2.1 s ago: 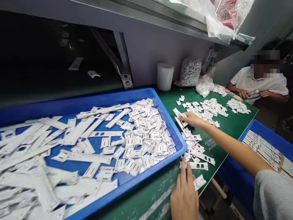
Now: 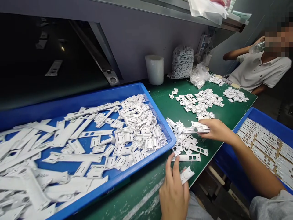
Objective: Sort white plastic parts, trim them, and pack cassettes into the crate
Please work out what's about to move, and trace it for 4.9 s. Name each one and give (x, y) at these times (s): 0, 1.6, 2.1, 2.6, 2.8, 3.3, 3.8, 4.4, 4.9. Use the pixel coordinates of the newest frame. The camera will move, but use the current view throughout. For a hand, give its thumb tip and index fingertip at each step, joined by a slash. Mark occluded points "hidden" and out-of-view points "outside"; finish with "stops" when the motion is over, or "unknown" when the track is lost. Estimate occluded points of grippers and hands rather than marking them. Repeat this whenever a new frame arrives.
bunch of white plastic cassettes: (186, 175) (200, 190) (175, 200) (176, 185) (177, 184) (179, 182) (176, 183) (179, 186) (174, 182)
small stack of white plastic cassettes: hidden hidden hidden hidden (177, 127) (179, 117) (168, 106) (178, 129) (186, 166)
left hand: (176, 176)/(179, 157) (194, 183)/(200, 173) (182, 174)/(184, 177) (180, 177)/(177, 173) (178, 171)/(177, 175) (180, 174)/(178, 178) (180, 171)/(177, 174) (177, 170)/(178, 168) (177, 178)/(173, 162)

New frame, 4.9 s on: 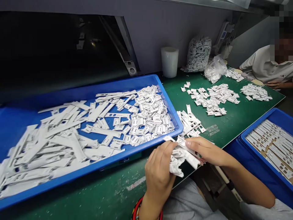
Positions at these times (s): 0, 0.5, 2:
bunch of white plastic cassettes: (177, 161) (163, 155) (160, 174)
small stack of white plastic cassettes: (189, 151) (188, 143) (219, 104)
left hand: (180, 158)/(177, 145) (176, 153)/(170, 154) (171, 163)/(165, 169)
right hand: (184, 142)/(190, 160) (178, 151)/(177, 145) (211, 102)/(213, 105)

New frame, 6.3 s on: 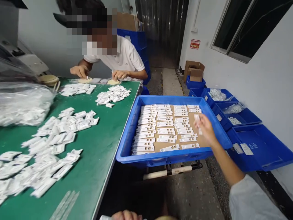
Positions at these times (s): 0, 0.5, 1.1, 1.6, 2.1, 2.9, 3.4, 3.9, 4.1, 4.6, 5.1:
bunch of white plastic cassettes: hidden hidden (130, 209) (134, 208) (138, 207) (153, 197) (138, 208) (146, 207) (149, 207) (156, 203) (139, 212)
white plastic cassette: (198, 123) (196, 115) (196, 114) (195, 114) (196, 116) (192, 114) stops
white plastic cassette: hidden hidden hidden hidden hidden (158, 181) (193, 115) (195, 116) (193, 115) (192, 120) (192, 120)
white plastic cassette: hidden hidden hidden hidden hidden hidden hidden hidden hidden (161, 191) (197, 118)
right hand: (194, 121)/(192, 121) (193, 114)/(193, 113) (195, 116)/(196, 115) (194, 115)/(195, 114) (195, 116)/(195, 115) (154, 188)/(151, 188) (193, 113)/(193, 113) (194, 117)/(193, 116) (192, 116)/(193, 115) (157, 196)/(158, 189) (196, 114)/(198, 113)

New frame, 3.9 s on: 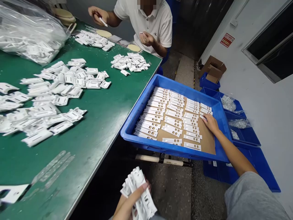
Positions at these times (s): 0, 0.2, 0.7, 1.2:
bunch of white plastic cassettes: (138, 194) (141, 195) (150, 194) (130, 197)
white plastic cassette: hidden hidden (158, 184) (209, 121)
right hand: (202, 119)/(201, 117) (202, 117)/(203, 116) (153, 188)/(155, 180) (210, 117)/(212, 117)

